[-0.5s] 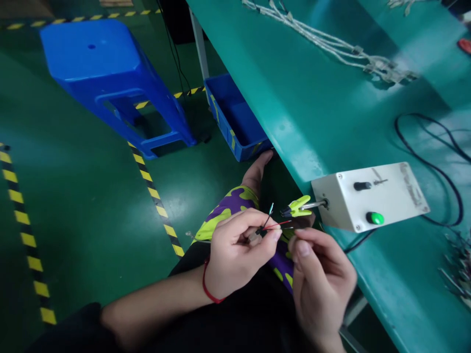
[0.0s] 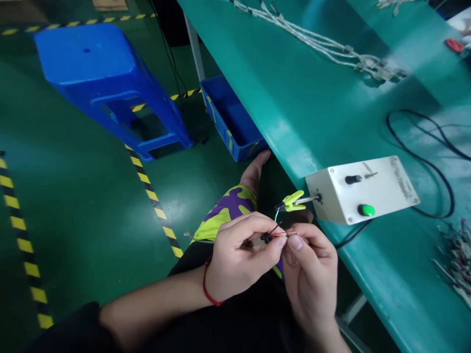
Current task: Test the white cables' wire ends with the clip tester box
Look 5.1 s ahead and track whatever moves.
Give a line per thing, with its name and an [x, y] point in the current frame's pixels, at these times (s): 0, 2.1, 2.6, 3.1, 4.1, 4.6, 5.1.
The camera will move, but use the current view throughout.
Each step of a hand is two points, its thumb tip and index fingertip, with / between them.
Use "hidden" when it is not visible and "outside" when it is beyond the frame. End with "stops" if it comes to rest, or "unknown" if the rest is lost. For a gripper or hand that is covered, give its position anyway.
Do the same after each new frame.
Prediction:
white cable with colored wire ends: [268, 237] hidden hidden hidden [255, 216] stops

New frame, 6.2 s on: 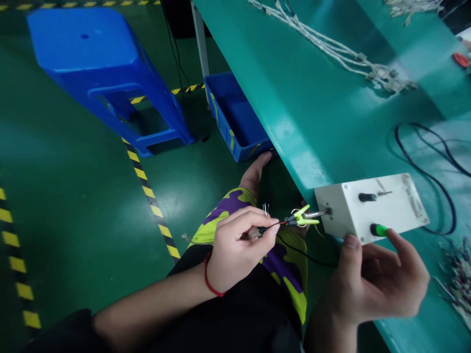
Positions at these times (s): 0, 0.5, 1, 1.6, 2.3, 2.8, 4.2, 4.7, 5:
white cable with colored wire ends: [260, 230] [258, 232] [265, 249] [275, 263] [292, 264] [294, 265] [288, 279] [289, 281] [289, 283]
left hand: [275, 229]/[277, 228] [273, 230]/[275, 229] [280, 247]/[284, 250] [293, 264]/[301, 265] [308, 276]/[323, 280] [313, 278]/[323, 280] [312, 295]/[329, 298] [311, 298]/[321, 303] [312, 300]/[324, 307]

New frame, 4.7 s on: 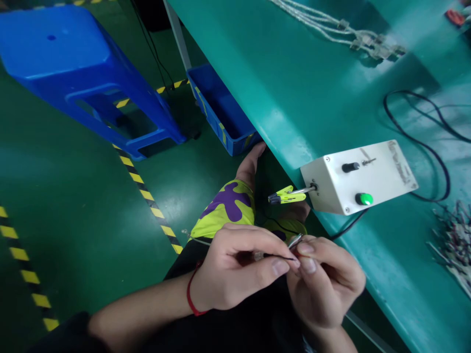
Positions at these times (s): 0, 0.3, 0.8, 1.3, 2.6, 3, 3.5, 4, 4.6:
white cable with colored wire ends: [271, 255] [270, 257] [280, 267] [281, 266] [248, 221] [242, 207] [247, 205] [248, 208] [245, 210]
left hand: [293, 268]/[302, 272] [293, 270]/[304, 274] [300, 286]/[313, 290] [304, 282]/[315, 285] [262, 219]/[265, 215] [258, 207]/[258, 199] [262, 207]/[261, 202] [262, 208]/[263, 205] [263, 208]/[264, 206]

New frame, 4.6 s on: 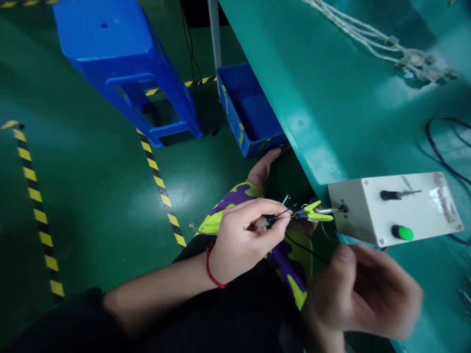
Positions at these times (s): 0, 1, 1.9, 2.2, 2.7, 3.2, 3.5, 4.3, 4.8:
white cable with colored wire ends: [268, 221] [263, 224] [285, 253] [285, 254] [294, 250] [297, 250] [297, 250] [297, 255] [294, 265]
left hand: [287, 222]/[289, 220] [281, 225]/[282, 223] [308, 264]/[316, 265] [308, 264]/[314, 266] [306, 261]/[311, 263] [309, 261]/[310, 261] [310, 262]/[308, 260] [312, 269]/[322, 272] [319, 280]/[331, 285]

